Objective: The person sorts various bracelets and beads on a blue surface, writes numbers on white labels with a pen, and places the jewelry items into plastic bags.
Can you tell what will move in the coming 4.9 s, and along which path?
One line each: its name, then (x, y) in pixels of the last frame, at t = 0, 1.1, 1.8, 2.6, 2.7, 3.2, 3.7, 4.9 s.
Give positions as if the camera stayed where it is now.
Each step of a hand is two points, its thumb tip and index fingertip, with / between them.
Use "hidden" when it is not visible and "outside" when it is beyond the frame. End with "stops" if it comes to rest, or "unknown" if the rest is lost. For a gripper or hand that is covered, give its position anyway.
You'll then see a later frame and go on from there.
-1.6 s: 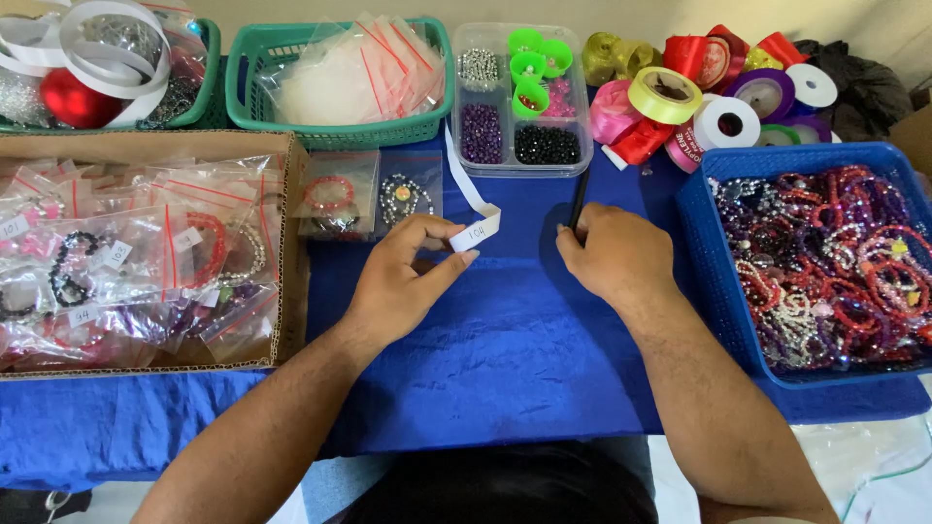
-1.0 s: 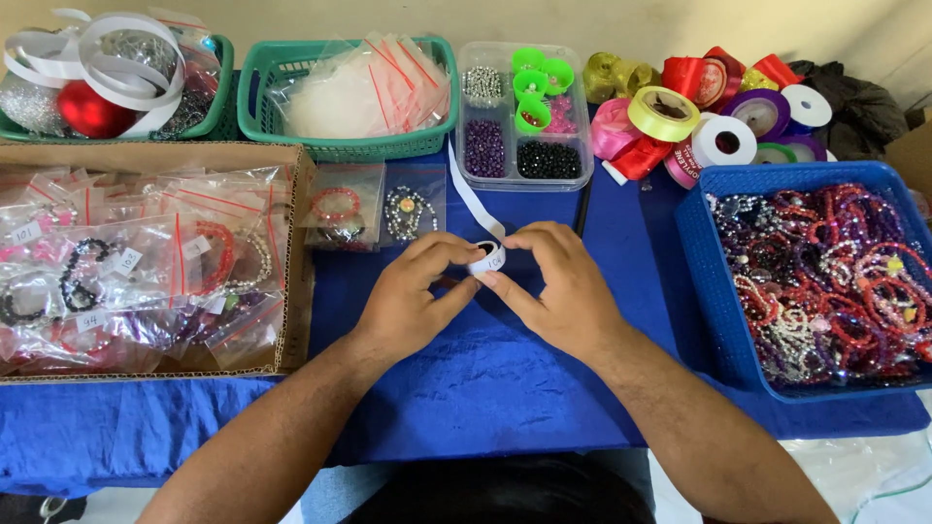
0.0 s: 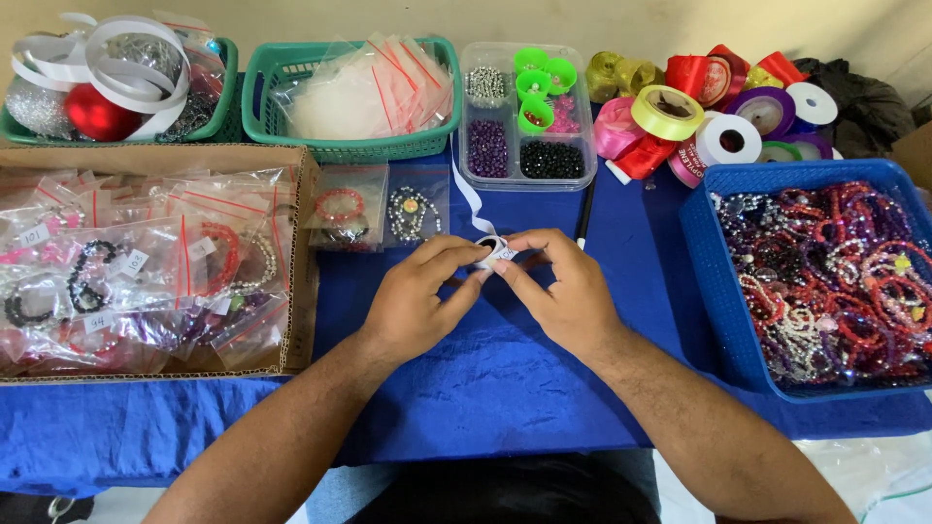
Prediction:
clear bag with black and silver bracelet: (417, 208) (421, 197) (460, 252) (490, 286) (491, 287) (497, 281) (498, 286) (123, 271)
white label numbered 104: (502, 253) (523, 241) (513, 268) (496, 286) (493, 292) (495, 275) (497, 277) hidden
left hand: (483, 279)/(486, 251) (454, 260)/(446, 211) (397, 219)/(422, 227) (481, 285)/(485, 264) (488, 293)/(489, 269) (479, 286)/(481, 258) (485, 286)/(484, 261) (120, 271)/(22, 202)
right hand: (501, 268)/(514, 245) (524, 260)/(530, 244) (524, 280)/(527, 270) (509, 295)/(519, 280) (508, 295)/(519, 278) (526, 271)/(540, 221) (514, 282)/(527, 227) (510, 276)/(516, 243)

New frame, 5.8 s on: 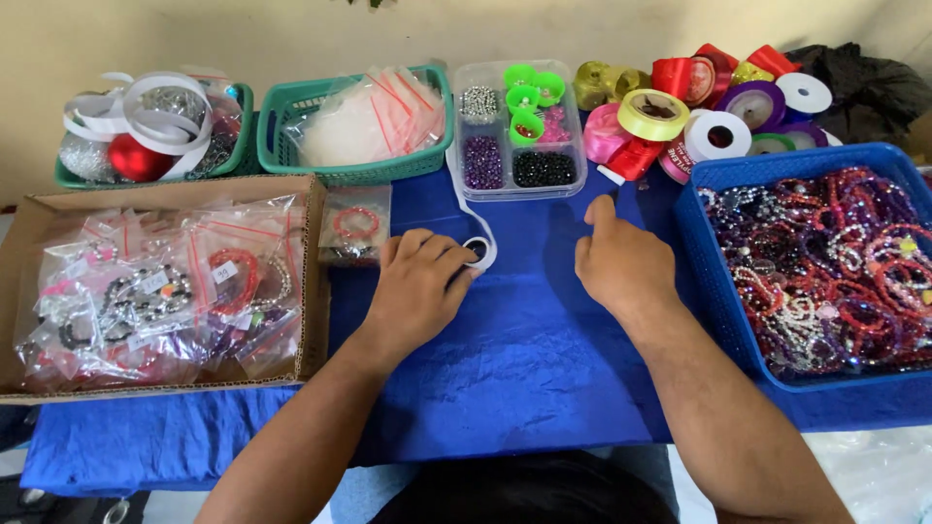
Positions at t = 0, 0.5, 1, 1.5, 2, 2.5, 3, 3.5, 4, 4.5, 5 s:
black pen with white end: (529, 220) (498, 225) (492, 220) (495, 220) (549, 206) (575, 250) (568, 301) (567, 300) (566, 300) (557, 304) (559, 301)
left hand: (472, 273)/(471, 259) (476, 289)/(468, 276) (474, 298)/(470, 270) (474, 293)/(477, 262) stops
right hand: (586, 241)/(598, 219) (502, 304)/(495, 259) (507, 290)/(504, 260) (509, 284)/(506, 256) (511, 272)/(533, 214) (556, 248)/(550, 219) (513, 284)/(509, 271) (515, 279)/(509, 268) (515, 288)/(509, 274) stops

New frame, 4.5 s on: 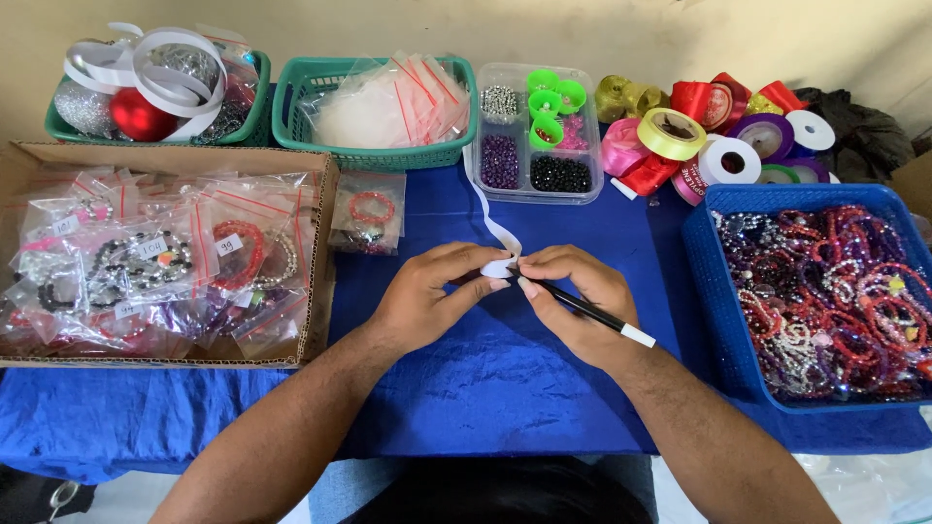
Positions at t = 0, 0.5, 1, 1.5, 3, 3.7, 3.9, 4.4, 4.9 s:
white label roll: (498, 268) (498, 266) (498, 265) (500, 267) (487, 252) (498, 258) stops
black pen with white end: (584, 307) (587, 305) (585, 311) (595, 309) (599, 252) (602, 238) stops
right hand: (528, 290)/(528, 275) (531, 288)/(531, 275) (529, 289)/(530, 276) (539, 288)/(535, 275) (615, 242)/(602, 212) (507, 274)/(520, 242) (510, 270)/(517, 242) (512, 269)/(521, 243) (512, 271)/(526, 255)

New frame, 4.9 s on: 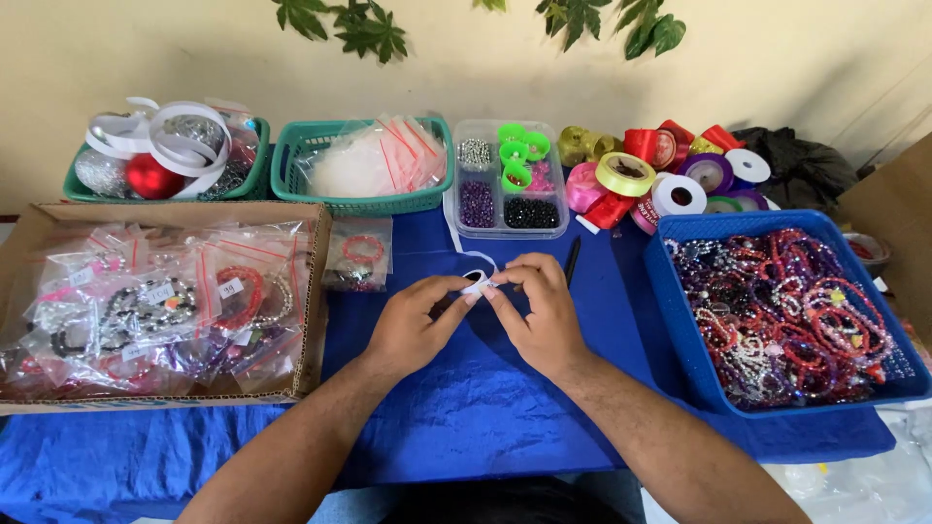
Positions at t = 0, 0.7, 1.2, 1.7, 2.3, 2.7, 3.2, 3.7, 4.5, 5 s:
clear bag with red bracelet: (363, 249) (363, 249) (363, 249) (378, 263) (477, 310) (479, 307) (481, 299) (483, 303) (296, 267) (127, 286)
white label numbered 105: (485, 287) (496, 284) (498, 283) (498, 290) (480, 314) (481, 312) (479, 303) (482, 304) (317, 258) (163, 257)
left hand: (472, 302)/(471, 282) (469, 300)/(465, 283) (442, 285)/(431, 255) (396, 252)/(397, 247) (442, 276)/(458, 280) (443, 275)/(460, 280) (464, 309)/(456, 268) (468, 313)/(460, 272) (298, 251)/(268, 226) (167, 276)/(76, 232)
right hand: (489, 294)/(500, 278) (502, 296)/(506, 286) (501, 298)/(507, 281) (499, 297)/(510, 289) (488, 320)/(494, 314) (487, 318)/(494, 309) (495, 297)/(527, 247) (500, 306)/(521, 251) (525, 279)/(551, 240) (520, 273)/(539, 247)

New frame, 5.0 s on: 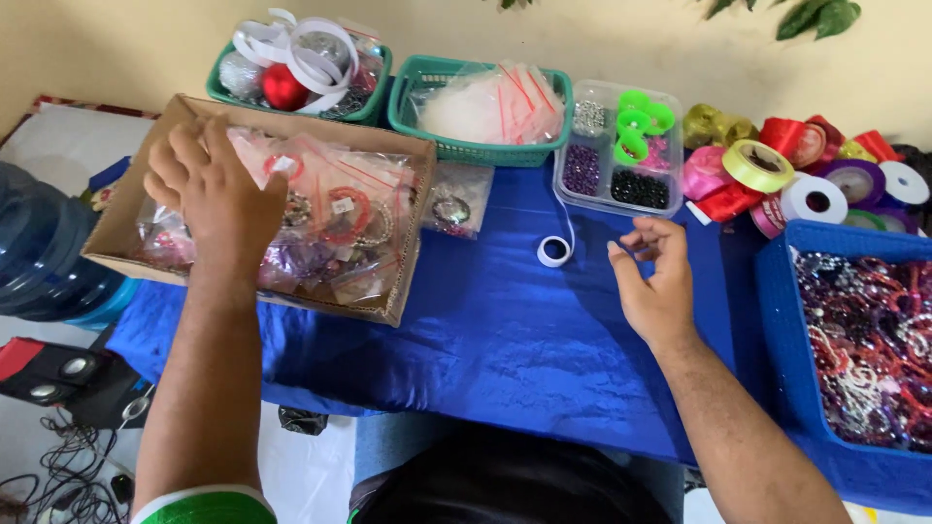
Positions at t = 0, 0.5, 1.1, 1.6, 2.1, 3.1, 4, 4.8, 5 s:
white label roll: (553, 250) (551, 258) (558, 274) (565, 281) (561, 267) stops
black pen with white end: hidden (669, 268) (631, 264) (608, 273) (640, 250) (639, 310) (635, 314) stops
left hand: (287, 181)/(226, 124) (545, 285)/(552, 254) (559, 292)/(552, 273) (563, 300)/(565, 272) (552, 285)/(564, 258) stops
right hand: (613, 249)/(640, 226) (650, 238)/(685, 235) (616, 277)/(616, 252) (582, 299)/(587, 268) (607, 295)/(640, 231) (593, 290)/(595, 277) (587, 294)/(592, 284) (580, 293)/(589, 283) (578, 293)/(587, 281)

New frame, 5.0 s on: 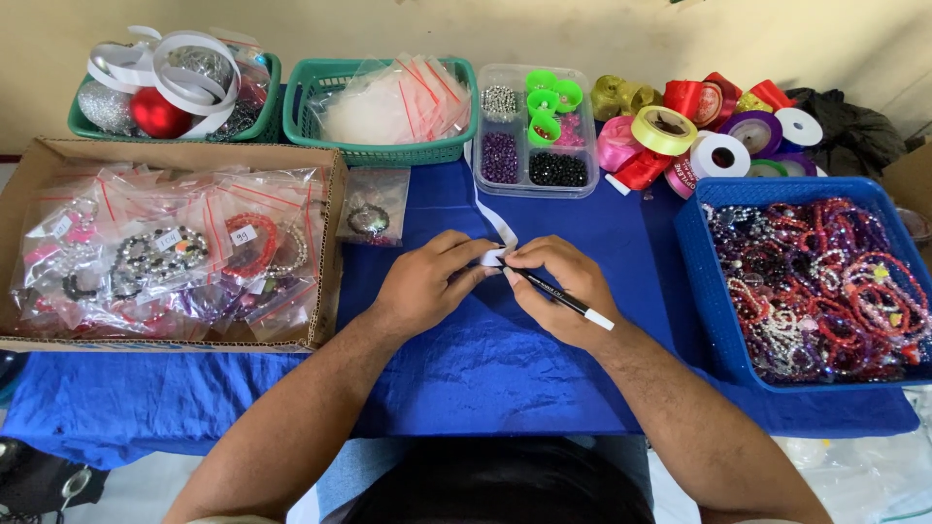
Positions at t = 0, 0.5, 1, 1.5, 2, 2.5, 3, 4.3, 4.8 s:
black pen with white end: (556, 294) (563, 294) (563, 295) (572, 291) (571, 291) (589, 259) hidden (586, 226) (586, 226)
right hand: (509, 278)/(515, 265) (515, 275)/(519, 265) (515, 275)/(521, 265) (522, 267)/(523, 260) (520, 271)/(524, 264) (560, 229)/(569, 213) (553, 237)/(554, 215) (499, 258)/(510, 239) (504, 259)/(513, 250)

